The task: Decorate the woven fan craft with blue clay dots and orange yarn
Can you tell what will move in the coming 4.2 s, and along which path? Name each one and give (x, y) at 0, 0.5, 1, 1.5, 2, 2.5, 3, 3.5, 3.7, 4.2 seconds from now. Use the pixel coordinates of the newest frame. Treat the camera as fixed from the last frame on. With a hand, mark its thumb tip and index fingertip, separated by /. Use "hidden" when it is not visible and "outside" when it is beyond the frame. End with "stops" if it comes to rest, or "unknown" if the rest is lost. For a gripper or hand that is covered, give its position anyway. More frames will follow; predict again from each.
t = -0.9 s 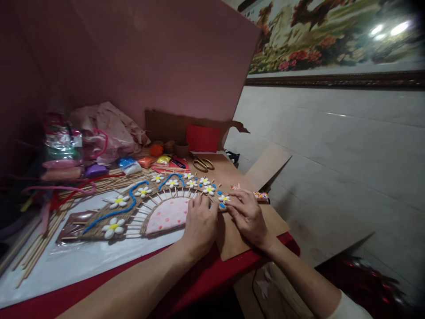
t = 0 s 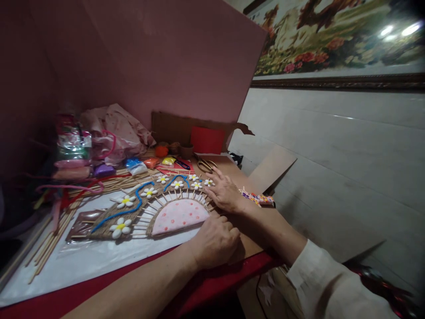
right hand: (205, 190)/(204, 191) (206, 186)/(205, 188) (207, 184)/(204, 178) (206, 184)/(203, 182) (205, 183)/(203, 178) (205, 178)/(203, 176) (200, 177)/(201, 182) (201, 174)/(200, 173) (200, 175)/(200, 177) (200, 172)/(199, 174)

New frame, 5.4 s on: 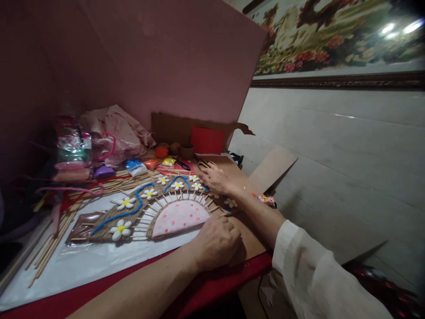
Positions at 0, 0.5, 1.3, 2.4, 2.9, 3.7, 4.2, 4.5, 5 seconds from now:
left hand: (238, 236)/(234, 241) (252, 251)/(247, 243) (245, 239)/(245, 238) (237, 225)/(240, 228) (240, 225)/(236, 224) (239, 225)/(232, 219) (239, 215)/(235, 219) (239, 218)/(236, 219) (236, 216)/(237, 218)
right hand: (199, 173)/(199, 174) (241, 175)/(228, 180) (246, 219)/(248, 228) (238, 229)/(235, 227) (237, 230)/(234, 229) (235, 228)/(230, 226) (244, 225)/(241, 227) (243, 223)/(240, 219) (244, 220)/(244, 219)

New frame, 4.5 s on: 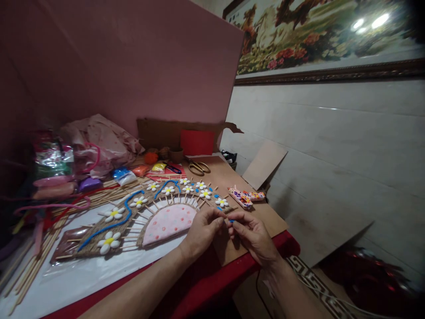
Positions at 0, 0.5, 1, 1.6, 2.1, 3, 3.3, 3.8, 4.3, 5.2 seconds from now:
small blue clay piece: (231, 222) hidden hidden (228, 218) (222, 214) hidden hidden (227, 220) (228, 220) (231, 219)
left hand: (228, 218)/(226, 219) (225, 216)/(227, 217) (231, 221)/(228, 227) (225, 217)/(227, 220) (223, 217)/(226, 219) (225, 219)/(232, 221) (225, 214)/(225, 222) (230, 218)/(231, 213) (231, 220)/(226, 217) (230, 215)/(229, 218)
right hand: (232, 223)/(229, 218) (233, 219)/(234, 218) (227, 223)/(227, 222) (232, 219)/(235, 211) (233, 220)/(235, 212) (232, 220)/(233, 212) (233, 220)/(231, 215) (233, 218)/(232, 218) (231, 220)/(228, 220) (235, 218)/(235, 217)

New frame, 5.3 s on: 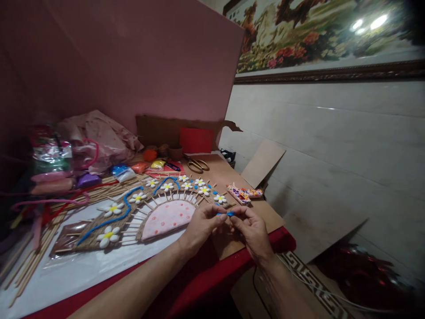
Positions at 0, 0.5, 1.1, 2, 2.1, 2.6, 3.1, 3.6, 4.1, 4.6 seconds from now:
small blue clay piece: (229, 214) (234, 214) (234, 215) (234, 214) (234, 214) (234, 211) (223, 200) hidden hidden hidden
left hand: (229, 214)/(227, 215) (224, 208)/(221, 213) (225, 210)/(221, 215) (228, 221)/(232, 225) (230, 225)/(237, 231) (233, 226)/(238, 232) (230, 231)/(234, 237) stops
right hand: (230, 216)/(231, 213) (236, 211)/(236, 210) (233, 214)/(232, 211) (232, 214)/(233, 211) (234, 212)/(233, 212) (232, 214)/(232, 207) (223, 201)/(223, 199) (211, 196)/(209, 196) stops

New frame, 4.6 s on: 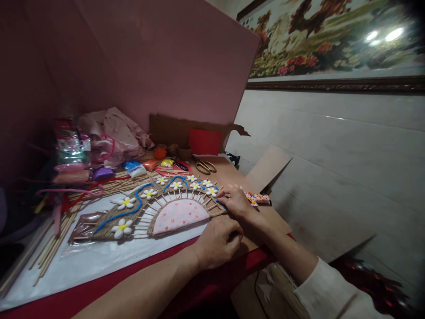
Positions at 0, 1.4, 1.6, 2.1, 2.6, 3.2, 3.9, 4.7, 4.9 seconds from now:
left hand: (239, 236)/(243, 241) (239, 236)/(245, 242) (239, 236)/(243, 242) (238, 236)/(242, 241) (239, 236)/(243, 241) (239, 236)/(243, 242) (235, 222)/(244, 218) (244, 235)/(244, 236) (246, 241)/(247, 240)
right hand: (219, 197)/(216, 198) (226, 201)/(216, 201) (225, 202)/(216, 204) (224, 204)/(215, 205) (225, 201)/(217, 203) (226, 201)/(215, 201) (240, 170)/(229, 168) (244, 174)/(233, 171) (245, 174)/(234, 169)

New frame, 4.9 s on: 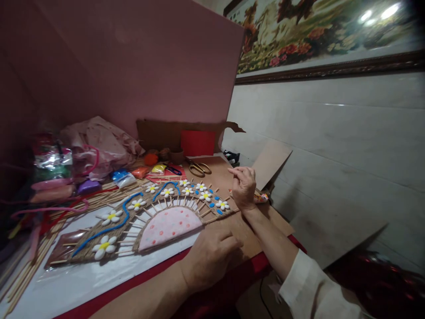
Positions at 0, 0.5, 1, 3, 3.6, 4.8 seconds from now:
left hand: (241, 251)/(242, 249) (242, 248)/(241, 244) (232, 236)/(238, 232) (98, 139)/(93, 142) (118, 175)/(119, 176) unknown
right hand: (238, 175)/(227, 170) (230, 173)/(229, 174) (230, 175)/(228, 175) (208, 172)/(203, 172) (208, 181)/(202, 180) (204, 185)/(198, 183)

